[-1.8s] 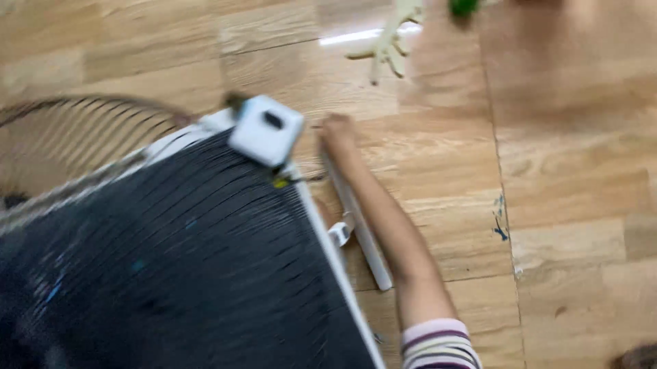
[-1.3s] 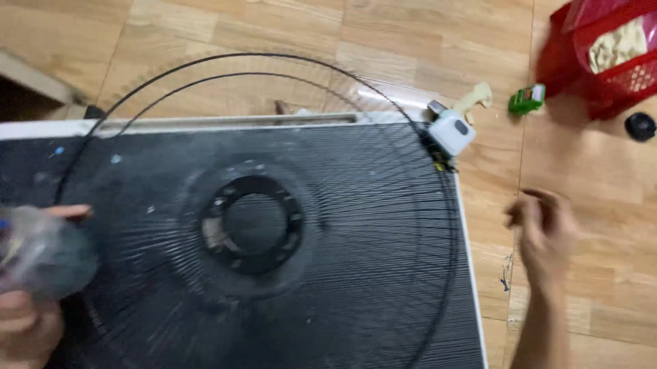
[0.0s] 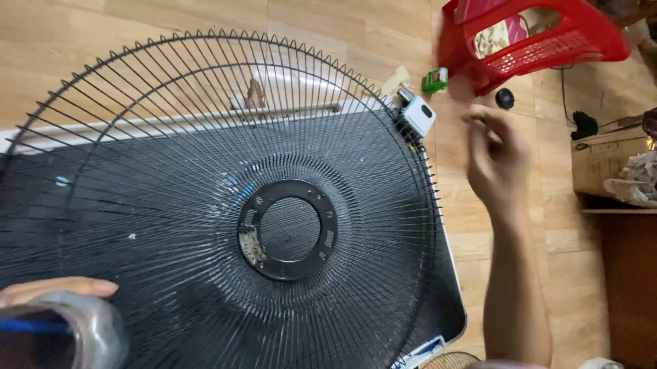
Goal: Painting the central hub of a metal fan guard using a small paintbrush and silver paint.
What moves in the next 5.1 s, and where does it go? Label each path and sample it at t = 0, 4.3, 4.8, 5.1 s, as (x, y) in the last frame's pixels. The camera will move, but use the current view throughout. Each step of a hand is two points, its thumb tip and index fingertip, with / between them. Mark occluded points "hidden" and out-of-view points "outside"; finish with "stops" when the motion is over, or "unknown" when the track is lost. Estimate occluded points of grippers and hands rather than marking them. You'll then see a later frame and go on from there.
clear paint jar: (64, 333) hidden hidden (6, 360)
blue paintbrush: (31, 326) hidden hidden outside

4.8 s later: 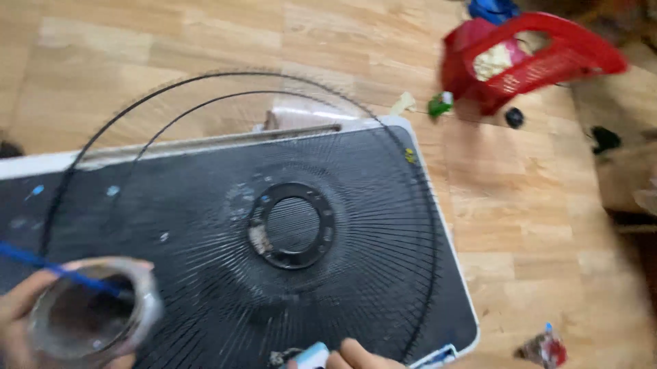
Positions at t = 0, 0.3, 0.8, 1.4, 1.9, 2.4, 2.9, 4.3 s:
clear paint jar: hidden (106, 318) (129, 329) (121, 333) (131, 350) (128, 338) (125, 338) (92, 337)
blue paintbrush: hidden (44, 264) (64, 297) (68, 330) (75, 357) (73, 347) (69, 343) (57, 323)
small metal screwdriver: hidden hidden (363, 250) (320, 245) (305, 249) stops

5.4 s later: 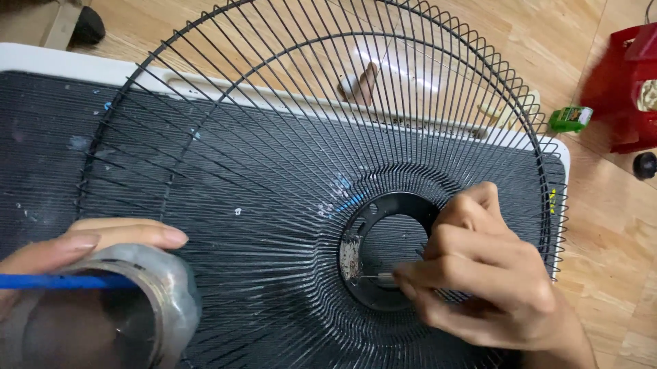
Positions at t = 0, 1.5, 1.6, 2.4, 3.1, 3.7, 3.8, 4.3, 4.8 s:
blue paintbrush: (70, 282) (66, 295) (66, 296) (69, 286) (55, 280) (50, 289) (52, 283) (53, 280) (55, 275)
small metal screwdriver: (397, 277) (395, 285) (395, 286) (388, 285) (378, 276) (383, 287) (376, 281) stops
left hand: (93, 296)/(89, 238) (131, 335)/(111, 243) (136, 338)/(112, 242) (121, 318)/(100, 233) (117, 342)/(102, 235) (130, 352)/(96, 235) (123, 343)/(101, 235) (137, 356)/(104, 231) (128, 329)/(99, 225)
right hand: (404, 289)/(409, 286) (397, 297)/(399, 294) (398, 300)/(401, 295) (395, 305)/(404, 302) (393, 290)/(401, 291) (403, 298)/(405, 295) (400, 296)/(407, 295) (391, 300)/(386, 293) (390, 297)/(387, 288)

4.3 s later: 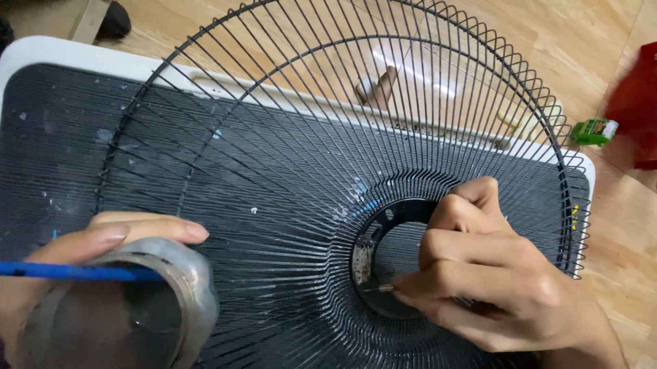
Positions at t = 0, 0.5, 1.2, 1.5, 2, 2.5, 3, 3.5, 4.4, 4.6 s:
blue paintbrush: (80, 272) (82, 267) (79, 272) (79, 271) (83, 258) (79, 261) (74, 268) (76, 276) stops
small metal screwdriver: (397, 287) (398, 288) (401, 293) (397, 290) (400, 287) (402, 293) (400, 298) (408, 298) stops
left hand: (154, 351)/(130, 226) (148, 324)/(127, 219) (150, 328)/(125, 220) (129, 325)/(124, 227) (127, 282)/(134, 220) (157, 316)/(131, 226) (142, 316)/(128, 223) (142, 305)/(134, 230) (142, 338)/(124, 228) (154, 333)/(127, 223)
right hand: (411, 311)/(405, 304) (410, 308)/(406, 299) (406, 305)/(410, 302) (413, 310)/(416, 311) (418, 313)/(411, 307) (414, 318)/(412, 312) (409, 312)/(409, 310) (413, 310)/(414, 311) (422, 317)/(422, 317) (422, 315)/(422, 314)

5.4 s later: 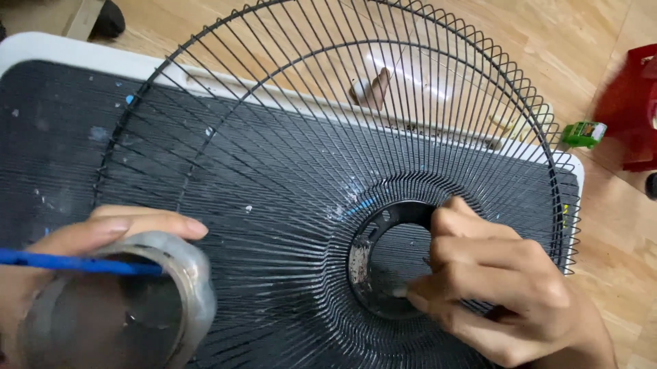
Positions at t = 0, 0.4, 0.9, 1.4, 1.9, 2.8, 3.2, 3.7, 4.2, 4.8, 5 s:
small metal screwdriver: (411, 292) (402, 278) (408, 296) (404, 279) (404, 278) (413, 292) (410, 286) (420, 297) (419, 294) (417, 294) (412, 291)
left hand: (158, 329)/(126, 215) (159, 340)/(129, 210) (147, 320)/(131, 213) (155, 331)/(128, 219) (152, 318)/(134, 217) (144, 314)/(126, 215) (139, 308)/(124, 213) (144, 318)/(124, 213) (149, 326)/(126, 214) (130, 306)/(121, 215) (137, 320)/(122, 213)
right hand: (413, 297)/(426, 304) (410, 294)/(423, 303) (411, 299)/(436, 314) (410, 295)/(435, 309) (412, 291)/(429, 301) (419, 299)/(434, 308) (424, 301)/(431, 307) (430, 306)/(431, 311) (433, 309)/(431, 311) (424, 303)/(440, 314) (421, 301)/(437, 314)

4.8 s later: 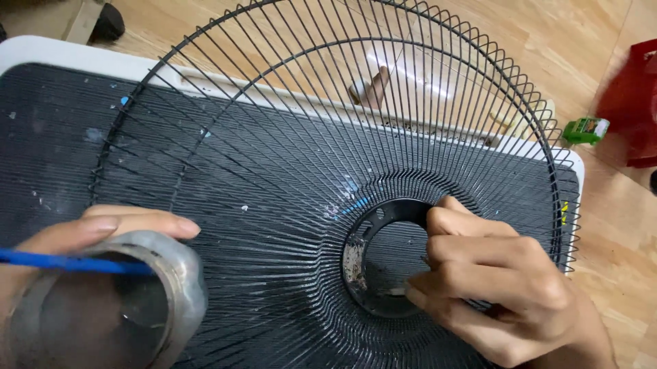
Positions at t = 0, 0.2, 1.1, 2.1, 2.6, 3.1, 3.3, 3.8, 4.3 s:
clear paint jar: (107, 303) (106, 303) (102, 305) (95, 307) (96, 304) (102, 304) (100, 303) (95, 310) (93, 307)
blue paintbrush: (76, 263) (75, 261) (70, 263) (65, 266) (63, 256) (62, 253) (60, 250) (48, 260) (52, 261)
small metal screwdriver: (409, 291) (404, 288) (404, 288) (399, 296) (390, 290) (395, 301) (397, 293) (392, 309) (392, 309)
left hand: (125, 307)/(115, 217) (132, 321)/(115, 215) (119, 310)/(115, 219) (133, 333)/(111, 217) (99, 276)/(124, 221) (116, 265)/(155, 222) (129, 351)/(111, 211) (170, 329)/(80, 221) (132, 364)/(98, 211)
right hand: (415, 301)/(432, 311) (413, 298)/(428, 312) (412, 296)/(433, 310) (407, 305)/(423, 317) (402, 306)/(425, 320) (401, 308)/(427, 323) (406, 307)/(437, 324) (407, 309)/(430, 333) (404, 310)/(423, 332)

